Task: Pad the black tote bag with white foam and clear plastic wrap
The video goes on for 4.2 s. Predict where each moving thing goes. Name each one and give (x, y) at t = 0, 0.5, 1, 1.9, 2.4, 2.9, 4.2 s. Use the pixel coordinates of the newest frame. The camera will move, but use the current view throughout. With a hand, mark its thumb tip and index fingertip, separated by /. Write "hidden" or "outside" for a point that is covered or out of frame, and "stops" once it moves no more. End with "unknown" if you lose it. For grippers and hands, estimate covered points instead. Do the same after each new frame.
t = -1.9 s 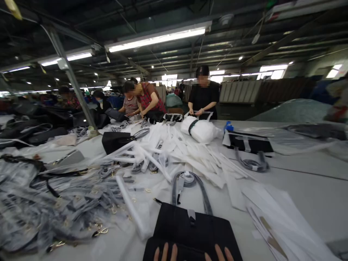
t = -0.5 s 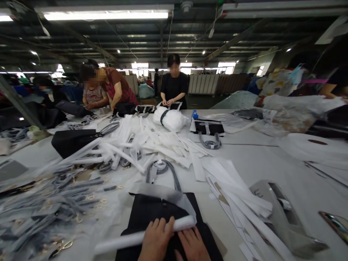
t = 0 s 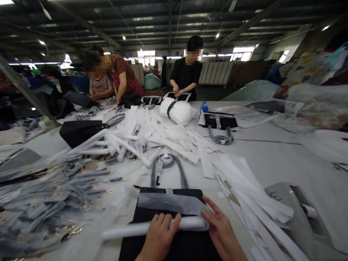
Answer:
black tote bag: (170, 228) (170, 228) (169, 221) (175, 227) (180, 223) (170, 227) (171, 242)
white foam roll: (155, 228) (156, 217) (162, 221) hidden hidden hidden hidden
left hand: (173, 225)/(180, 215) (179, 215)/(180, 210) (163, 234)/(162, 216) unknown

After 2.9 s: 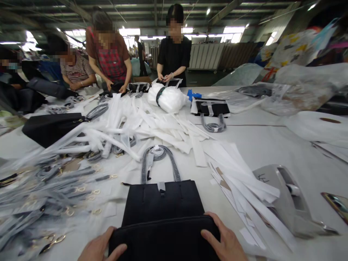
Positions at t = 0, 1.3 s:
black tote bag: (163, 223) (164, 239)
left hand: (123, 241)/(118, 231) (124, 233)/(121, 226)
right hand: (204, 227)/(204, 215) (220, 228)/(219, 240)

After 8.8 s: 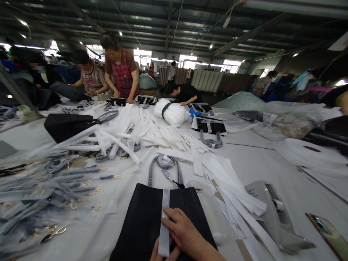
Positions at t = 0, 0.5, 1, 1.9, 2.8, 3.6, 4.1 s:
right hand: (174, 226)/(161, 218) (176, 236)/(163, 229) (185, 236)/(170, 222) (185, 233)/(169, 214) (177, 226)/(162, 213) (170, 212)/(166, 209) (214, 220)/(217, 221)

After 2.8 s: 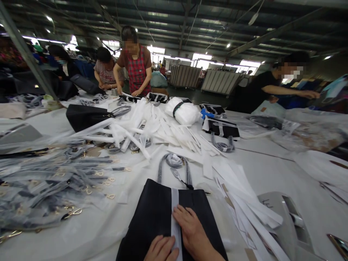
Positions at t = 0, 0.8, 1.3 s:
left hand: (168, 252)/(177, 248) (169, 244)/(175, 238) (174, 245)/(179, 237)
right hand: (186, 225)/(171, 211) (180, 211)/(176, 207) (224, 226)/(226, 227)

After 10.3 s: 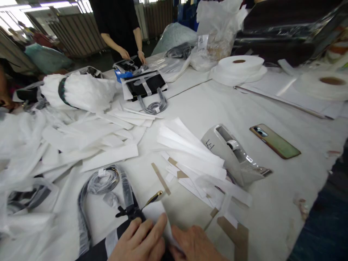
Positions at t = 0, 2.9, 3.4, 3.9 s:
black tote bag: (122, 243) (122, 243) (132, 248) (123, 248)
narrow white foam band: (111, 241) (111, 241) outside outside
white foam sheet: (160, 221) (164, 202) (164, 202) hidden
right hand: (175, 245)/(173, 239) outside outside outside

